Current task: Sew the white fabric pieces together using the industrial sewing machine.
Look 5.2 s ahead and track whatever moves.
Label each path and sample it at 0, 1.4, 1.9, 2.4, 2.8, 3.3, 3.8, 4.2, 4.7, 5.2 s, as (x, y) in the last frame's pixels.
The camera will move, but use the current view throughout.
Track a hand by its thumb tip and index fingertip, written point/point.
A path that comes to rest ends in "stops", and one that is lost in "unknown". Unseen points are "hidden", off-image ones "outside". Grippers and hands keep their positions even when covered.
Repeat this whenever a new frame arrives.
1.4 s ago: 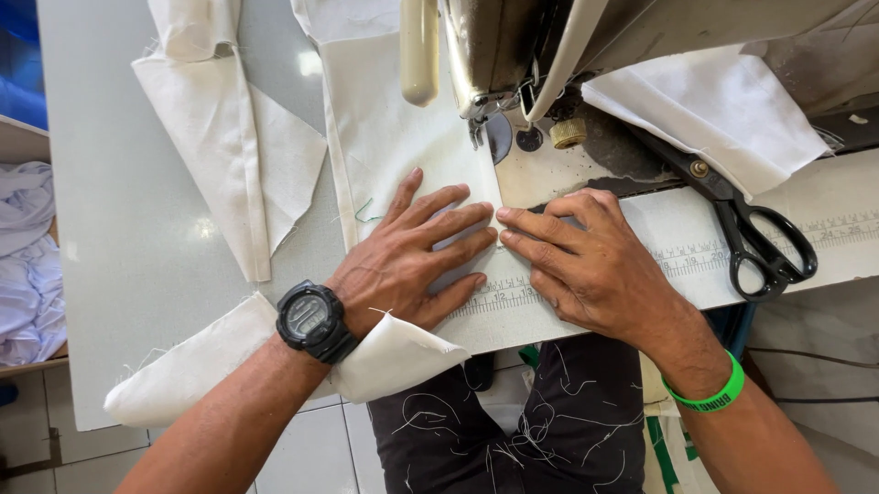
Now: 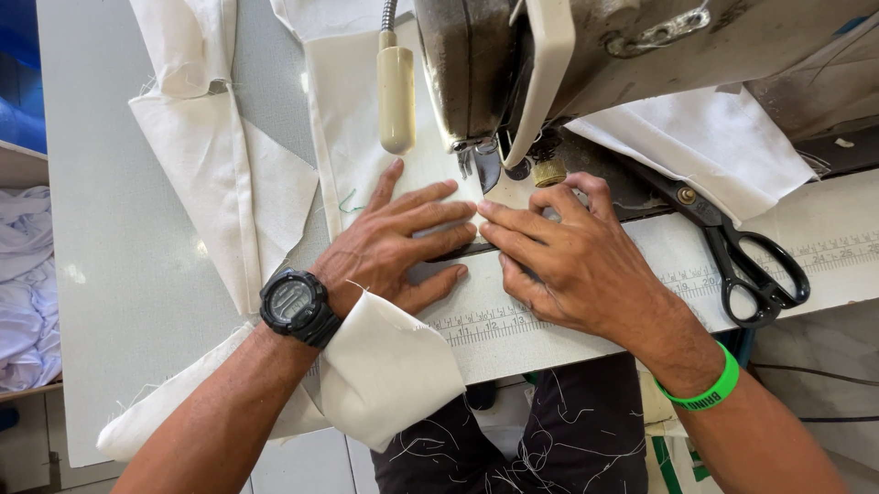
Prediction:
white fabric piece with green mark: (378, 123) (357, 80) (352, 136) stops
white two-panel fabric piece: (213, 165) (213, 165) (213, 165) (161, 268) (234, 303) (139, 370) (122, 373) stops
white fabric piece with folded corner: (385, 368) (385, 368) (385, 368) (432, 363) (434, 432) (448, 338) (452, 405) (322, 430) (342, 428) (388, 449)
left hand: (464, 267)/(477, 233) (447, 213)/(450, 187) (331, 105)/(334, 67) (272, 343)/(280, 331) outside (381, 316)/(326, 271) (422, 347)/(394, 295) (292, 376)/(210, 303) (285, 389)/(264, 317) (309, 370)/(264, 314)
right hand: (503, 252)/(481, 221) (493, 223)/(479, 177) (504, 218)/(506, 176) (459, 353)/(473, 305) (489, 367)/(491, 334) (496, 417)/(493, 392) (519, 405)/(544, 353) outside (453, 476)/(437, 441) (497, 442)/(484, 415)

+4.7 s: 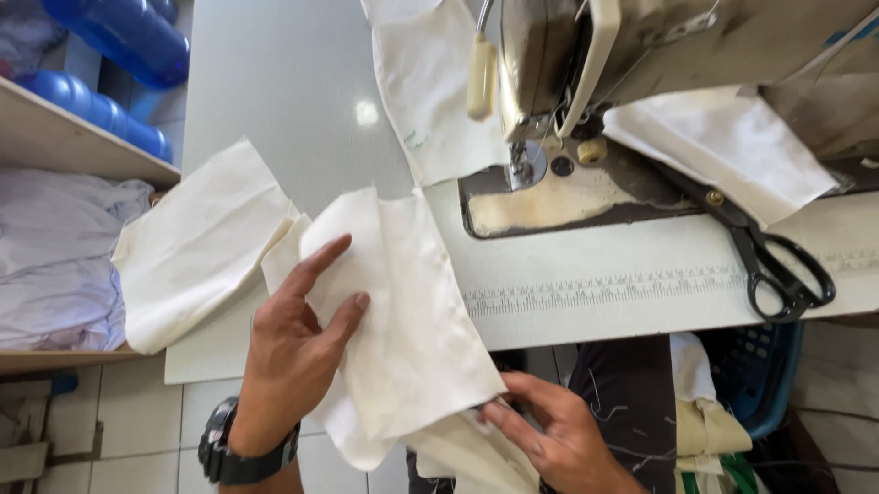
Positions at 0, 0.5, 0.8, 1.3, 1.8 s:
white fabric piece with folded corner: (409, 318) (458, 307) (513, 273) (493, 298) (501, 317)
left hand: (357, 297)/(345, 238) (378, 285)/(353, 225) (388, 302)/(386, 276) (522, 282)/(524, 249) (540, 227)/(531, 208)
right hand: (490, 410)/(476, 382) (538, 359)/(528, 340) (447, 431)/(425, 360) (425, 427)/(428, 379) (513, 380)/(525, 390)

